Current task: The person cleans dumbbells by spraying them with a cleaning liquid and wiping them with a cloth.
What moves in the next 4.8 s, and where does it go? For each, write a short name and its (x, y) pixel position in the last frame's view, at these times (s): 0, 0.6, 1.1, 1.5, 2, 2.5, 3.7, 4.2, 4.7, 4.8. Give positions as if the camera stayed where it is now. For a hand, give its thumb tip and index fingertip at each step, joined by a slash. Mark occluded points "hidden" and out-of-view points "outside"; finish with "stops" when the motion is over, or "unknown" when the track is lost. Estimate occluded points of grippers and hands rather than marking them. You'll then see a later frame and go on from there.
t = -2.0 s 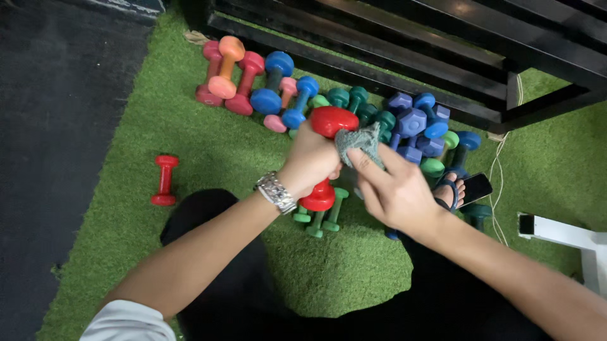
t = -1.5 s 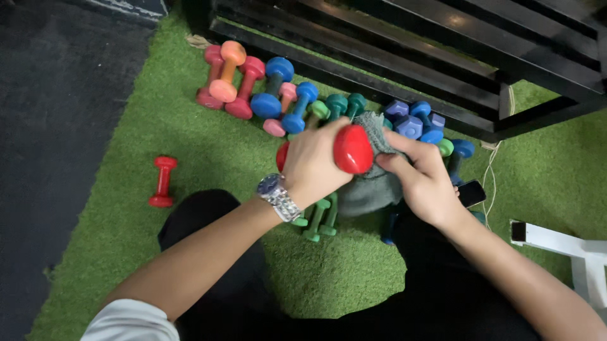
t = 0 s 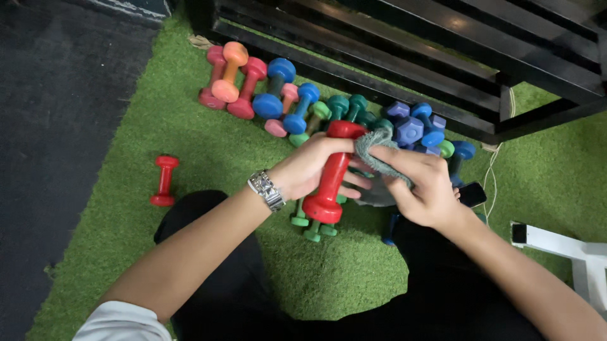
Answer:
large red dumbbell: (334, 173) (336, 162) (332, 163) (336, 169) (336, 161) (341, 158) (335, 152) (324, 162) (313, 164) (312, 168)
gray-green cleaning cloth: (377, 161) (343, 183) (346, 182) (355, 179) (340, 191) (344, 192) (357, 167) (347, 165) (357, 158) (361, 167)
left hand: (368, 152)/(371, 155) (363, 122)/(367, 153) (354, 117)/(362, 149) (374, 125)/(361, 148) (349, 109)/(369, 144) (325, 93)/(396, 152) (340, 171)/(340, 167) (335, 179)/(334, 172) (345, 176)/(336, 177) (333, 186)/(328, 181)
right hand: (386, 174)/(368, 156) (363, 205)/(332, 196) (365, 198)/(329, 179) (366, 186)/(339, 162) (364, 212)/(328, 198) (349, 229)/(332, 193) (339, 172)/(341, 172) (360, 188)/(344, 172) (383, 180)/(346, 160) (381, 180)/(343, 152)

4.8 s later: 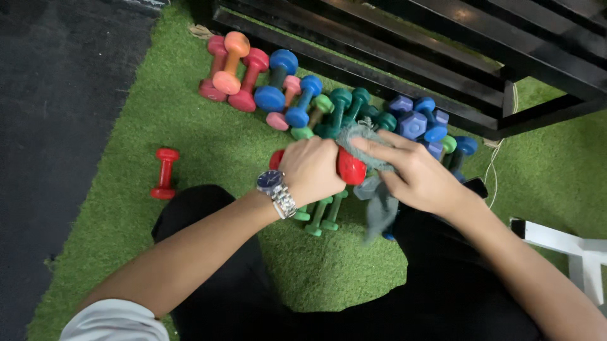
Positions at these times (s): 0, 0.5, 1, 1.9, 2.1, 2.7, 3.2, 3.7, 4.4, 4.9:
large red dumbbell: (319, 164) (327, 155) (306, 146) (321, 148) (322, 162) (327, 143) (330, 148) (321, 166) (322, 175) (328, 171)
gray-green cleaning cloth: (370, 163) (376, 145) (356, 160) (376, 144) (370, 151) (384, 149) (382, 143) (377, 147) (352, 155) (355, 144)
left hand: (340, 182)/(334, 176) (350, 137)/(343, 149) (350, 161)/(334, 157) (343, 148)/(338, 140) (358, 166)/(353, 170) (354, 145)/(345, 146) (350, 152)/(343, 151) (346, 180)/(336, 177) (367, 172)/(353, 170) (353, 178)/(349, 159)
right hand: (389, 176)/(352, 148) (379, 166)/(364, 134) (381, 184)/(343, 152) (385, 175)/(360, 148) (396, 170)/(357, 154) (394, 173)/(366, 151) (395, 162)/(371, 143) (390, 174)/(354, 151) (375, 175)/(354, 167) (377, 158)/(359, 156)

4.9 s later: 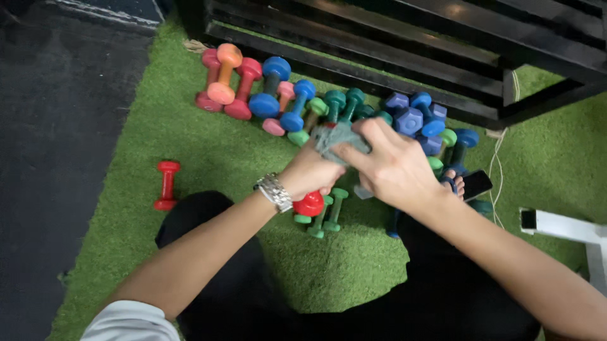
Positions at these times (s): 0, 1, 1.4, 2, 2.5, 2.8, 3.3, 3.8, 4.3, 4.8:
large red dumbbell: (320, 172) (303, 161) (315, 156) (322, 160) (320, 164) (322, 170) (328, 170) (320, 161) (313, 148) (326, 194)
gray-green cleaning cloth: (339, 144) (341, 147) (355, 156) (333, 184) (348, 166) (337, 185) (351, 172) (333, 192) (319, 182) (332, 186)
left hand: (344, 178)/(340, 159) (333, 160)/(327, 158) (349, 112)/(342, 120) (353, 120)/(345, 128) (360, 135)/(334, 127) (364, 150)/(344, 142) (361, 140)/(341, 136) (345, 115)/(349, 148) (302, 83)/(345, 113) (356, 153)/(359, 142)
right hand: (361, 157)/(345, 156) (360, 159)/(328, 157) (372, 169)/(341, 140) (366, 201)/(309, 195) (367, 177)/(330, 159) (364, 198)/(326, 195) (368, 186)/(331, 172) (364, 208)/(317, 198) (321, 209)/(311, 192) (342, 214)/(336, 200)

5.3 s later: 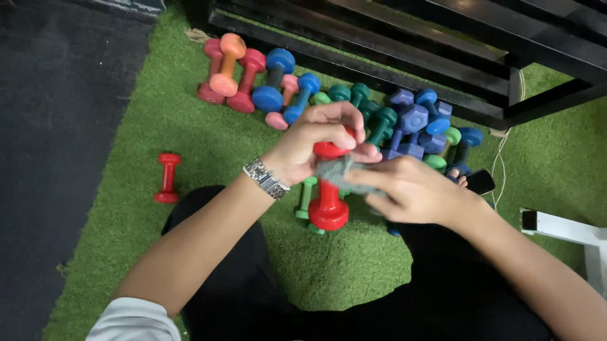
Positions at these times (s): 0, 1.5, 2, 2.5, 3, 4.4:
large red dumbbell: (330, 184) (301, 166) (352, 145) (378, 139) (355, 145) (345, 152)
gray-green cleaning cloth: (343, 174) (342, 165) (355, 124) (401, 169) (385, 143) (388, 142)
left hand: (357, 151)/(368, 134) (308, 97)/(335, 112) (335, 110)/(342, 125) (388, 162)/(387, 141) (369, 155)/(361, 167) (367, 154)/(359, 155)
right hand: (372, 201)/(337, 188) (345, 187)/(321, 165) (340, 171)/(347, 153) (386, 133)/(396, 161) (366, 145)/(368, 136) (390, 136)/(381, 158)

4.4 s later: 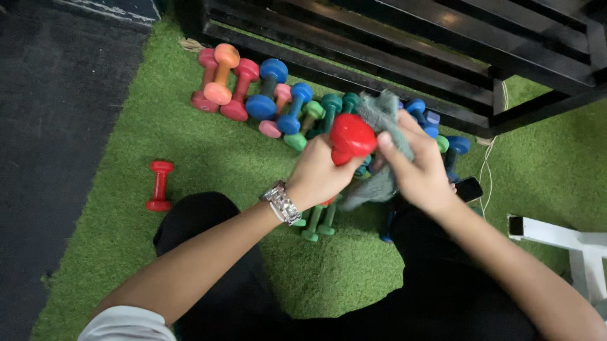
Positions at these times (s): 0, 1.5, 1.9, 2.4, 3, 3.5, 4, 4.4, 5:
large red dumbbell: (340, 159) (332, 158) (330, 153) (327, 162) (330, 162) (330, 167) (327, 155) (327, 159) (316, 167)
gray-green cleaning cloth: (381, 150) (378, 161) (376, 154) (378, 157) (362, 173) (370, 163) (359, 164) (364, 168) (370, 163)
left hand: (361, 162)/(353, 162) (348, 174)/(339, 169) (352, 163)/(346, 167) (348, 173)/(339, 175) (350, 179)/(350, 178) (352, 182)/(345, 175) (359, 152)/(350, 156) (357, 165)/(355, 162) (343, 177)/(333, 176)
right hand: (383, 144)/(375, 165) (381, 144)/(366, 140) (366, 168)/(361, 144) (371, 161)/(363, 136) (368, 198)/(360, 180) (374, 172)/(366, 157) (360, 187)/(351, 169) (363, 191)/(358, 173) (371, 168)/(360, 150)

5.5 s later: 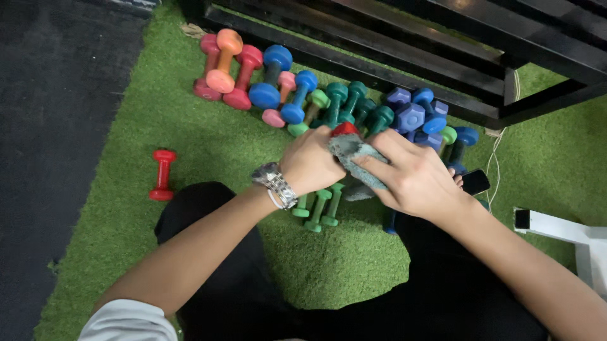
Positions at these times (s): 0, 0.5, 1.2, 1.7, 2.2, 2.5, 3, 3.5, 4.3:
large red dumbbell: (326, 153) (326, 158) (330, 159) (331, 147) (328, 148) (327, 150) (324, 138) (324, 183) (310, 161)
gray-green cleaning cloth: (357, 161) (366, 146) (372, 144) (340, 177) (362, 156) (358, 172) (323, 175) (335, 183) (319, 190)
left hand: (349, 168)/(339, 165) (346, 156)/(346, 154) (354, 128)/(349, 138) (346, 97)/(353, 117) (317, 89)/(356, 121) (320, 100)/(352, 120) (311, 70)/(364, 115) (352, 138)/(355, 135) (304, 85)/(325, 108)
right hand: (363, 180)/(362, 168) (374, 163)/(369, 149) (376, 150)/(367, 128) (354, 198)/(318, 182) (372, 170)/(345, 140) (363, 180)/(334, 158) (326, 203)/(310, 175) (354, 193)/(319, 191) (316, 222)/(298, 203)

